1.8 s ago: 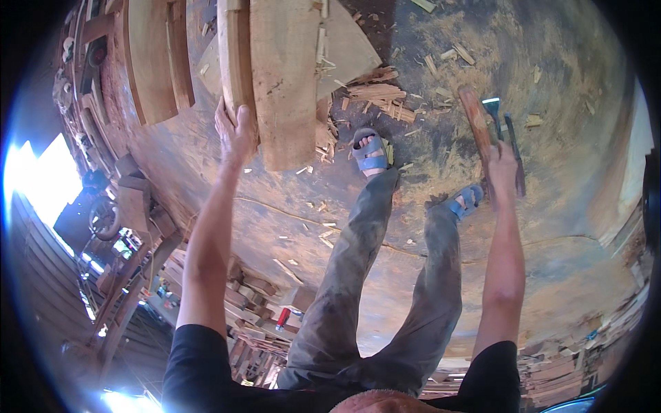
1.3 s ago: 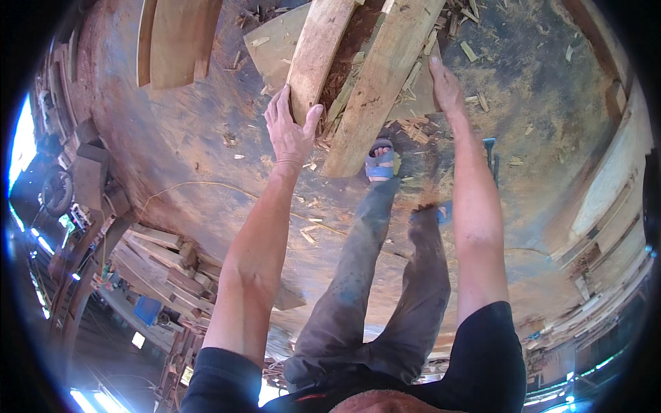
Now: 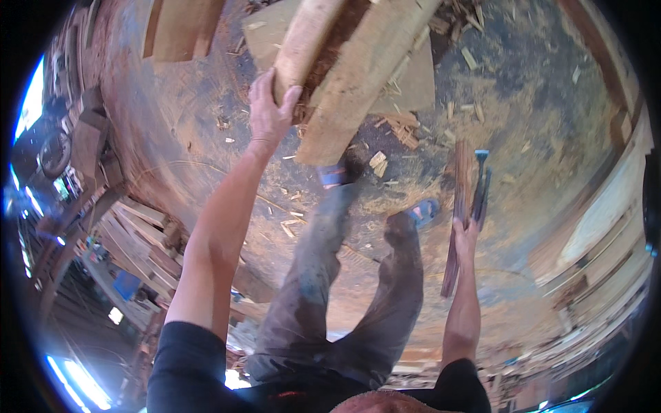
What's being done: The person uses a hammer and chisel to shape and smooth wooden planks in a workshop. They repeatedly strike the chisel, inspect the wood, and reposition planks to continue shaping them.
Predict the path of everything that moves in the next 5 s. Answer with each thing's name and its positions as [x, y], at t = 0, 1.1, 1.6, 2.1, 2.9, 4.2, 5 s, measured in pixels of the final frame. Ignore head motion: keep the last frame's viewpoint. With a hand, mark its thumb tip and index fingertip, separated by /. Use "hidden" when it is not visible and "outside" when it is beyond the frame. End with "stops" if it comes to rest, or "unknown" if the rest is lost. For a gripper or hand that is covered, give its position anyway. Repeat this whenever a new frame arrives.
reddish wooden mallet bar: [456, 217] [270, 7] outside outside [477, 139] [462, 60] hidden
square wooden block: [403, 81] [403, 81] [403, 81] [403, 81] [403, 81] [403, 81] [414, 129]
left hand: [298, 88]/[270, 70] [242, 206]/[239, 191] [240, 206]/[238, 194] [235, 203]/[232, 190] [255, 43]/[252, 37] [251, 99]/[257, 115] [309, 171]/[308, 161]
right hand: [456, 219]/[465, 214] [237, 32]/[277, 6] [257, 2]/outside [283, 10]/outside [450, 148]/[472, 162] [460, 51]/[458, 64] [455, 140]/[445, 139]

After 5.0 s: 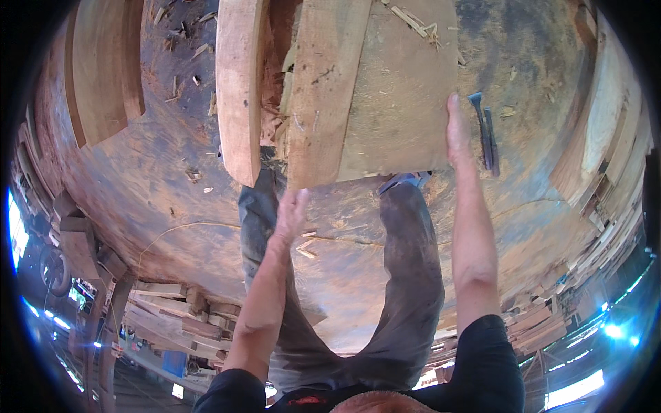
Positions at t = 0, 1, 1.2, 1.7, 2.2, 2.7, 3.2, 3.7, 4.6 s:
square wooden block: [393, 98] [378, 158] [375, 171] [363, 169] [371, 206] [371, 208] [360, 243] [251, 279] [136, 158]
left hand: [306, 189]/[300, 179] [326, 212]/[315, 199] [323, 216]/[314, 206] [319, 217]/[309, 207] [330, 248]/[315, 237] [324, 242]/[325, 236] [310, 275]/[318, 269] [203, 343]/[215, 326] [186, 248]/[193, 236]
right hand: [453, 93]/[437, 96] [433, 183]/[422, 177] [428, 198]/[416, 191] [414, 194]/[403, 191] [419, 223]/[407, 222] [418, 226]/[412, 221] [413, 254]/[409, 248] [291, 304]/[304, 281] [130, 204]/[137, 188]

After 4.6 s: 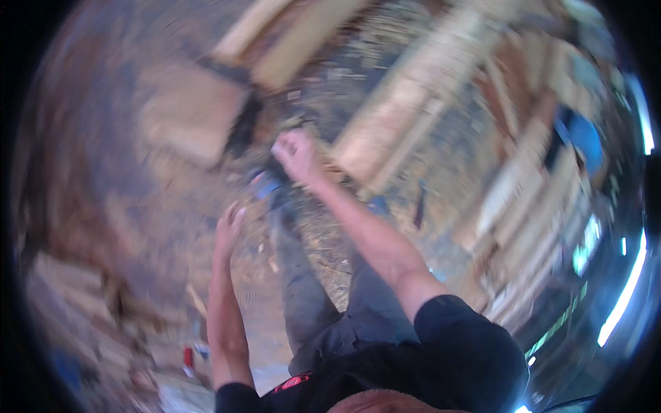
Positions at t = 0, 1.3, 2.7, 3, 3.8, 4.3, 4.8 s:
wide-blade chisel: [419, 204] [419, 204] [415, 199] [419, 208] [400, 278] [463, 260] [508, 224]
narrow chisel: [422, 210] [422, 210] [422, 210] [425, 219] [400, 285] [466, 257] [510, 227]
left hand: [245, 210]/[238, 205] [377, 149]/[361, 123] [395, 141]/[400, 119] [394, 140]/[399, 119] [403, 177]/[395, 159] [452, 159]/[439, 156] [474, 165]/[463, 165]
right hand: [280, 145]/[286, 139] [381, 204]/[383, 199] [408, 205]/[413, 200] [414, 214]/[419, 209] [392, 277]/[391, 275] [453, 264]/[449, 261] [504, 221]/[502, 222]

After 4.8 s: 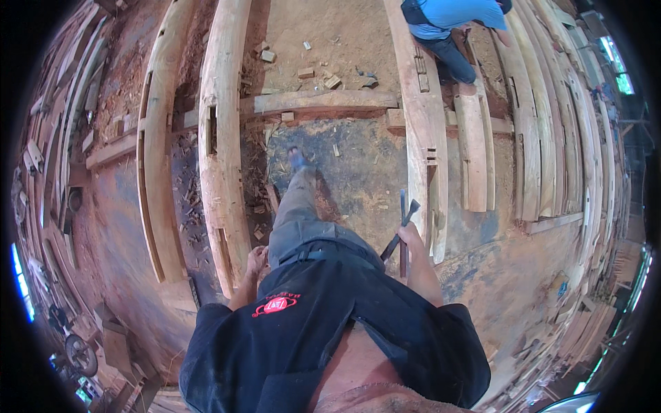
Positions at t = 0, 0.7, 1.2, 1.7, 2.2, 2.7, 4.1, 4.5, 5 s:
wide-blade chisel: [401, 230] [388, 123] [368, 24] outside outside outside outside outside outside
narrow chisel: [403, 233] [384, 131] [366, 39] outside outside outside outside outside outside
left hand: [267, 247]/[268, 250] [227, 92]/[229, 96] [250, 41]/[252, 46] [275, 8]/[273, 15] outside outside outside outside outside
right hand: [397, 229]/[397, 231] [382, 147]/[381, 150] [367, 52]/[370, 56] outside outside outside outside outside outside

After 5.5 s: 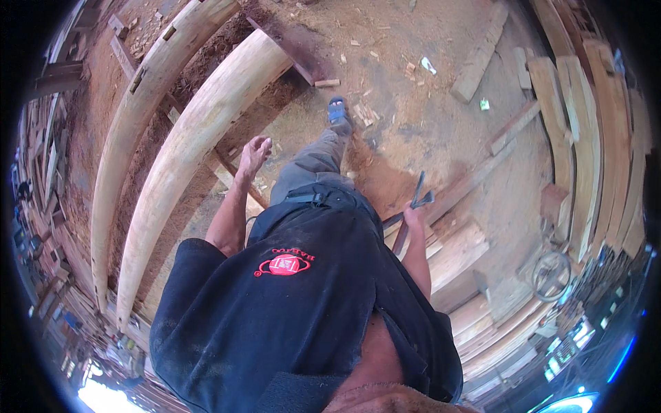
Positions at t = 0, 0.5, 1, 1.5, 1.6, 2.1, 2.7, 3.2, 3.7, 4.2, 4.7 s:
wide-blade chisel: [409, 210] [452, 126] outside outside outside outside outside outside outside outside hidden
narrow chisel: [411, 212] [445, 116] outside outside outside outside outside outside outside outside hidden
left hand: [270, 140]/[269, 141] [285, 71]/[283, 78] [327, 37]/[328, 45] outside outside outside outside outside outside outside outside
right hand: [405, 203]/[408, 203] [435, 127]/[433, 135] outside outside outside outside outside outside outside outside outside

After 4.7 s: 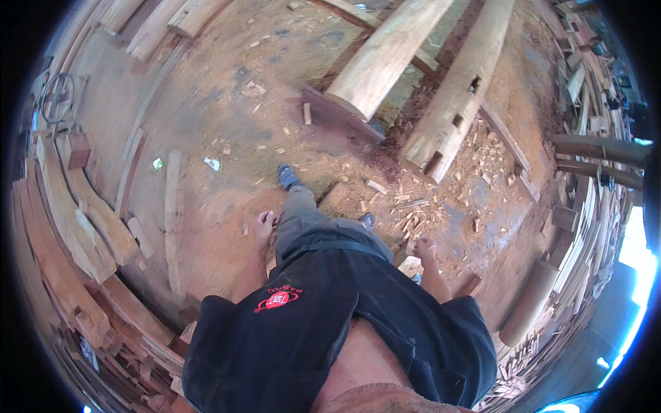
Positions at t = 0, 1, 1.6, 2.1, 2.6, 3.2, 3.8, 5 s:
right hand: [416, 235]/[416, 240] [336, 77]/[342, 82] [340, 33]/[342, 41] outside/[353, 3] outside outside outside outside

